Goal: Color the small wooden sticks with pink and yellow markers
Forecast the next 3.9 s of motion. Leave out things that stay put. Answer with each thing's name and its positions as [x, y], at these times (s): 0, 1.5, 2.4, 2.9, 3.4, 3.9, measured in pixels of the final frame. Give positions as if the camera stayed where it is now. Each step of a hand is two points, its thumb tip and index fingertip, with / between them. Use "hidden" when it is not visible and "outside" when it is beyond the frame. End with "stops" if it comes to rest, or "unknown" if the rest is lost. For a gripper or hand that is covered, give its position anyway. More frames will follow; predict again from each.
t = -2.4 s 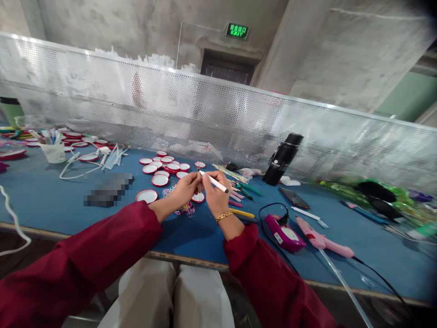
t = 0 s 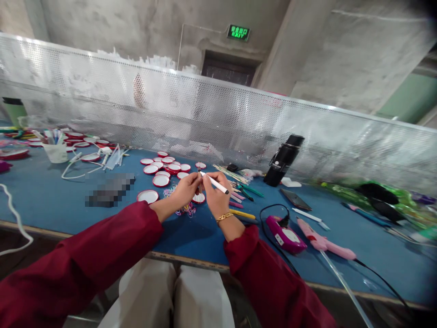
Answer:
white marker with black end: [215, 183] [222, 182] [224, 178] [239, 187] [218, 194] [225, 183]
right hand: [207, 176]/[207, 178] [208, 175]/[213, 171] [215, 176]/[217, 167] [230, 185]/[232, 179] [221, 191]/[216, 188] [211, 183]/[218, 175]

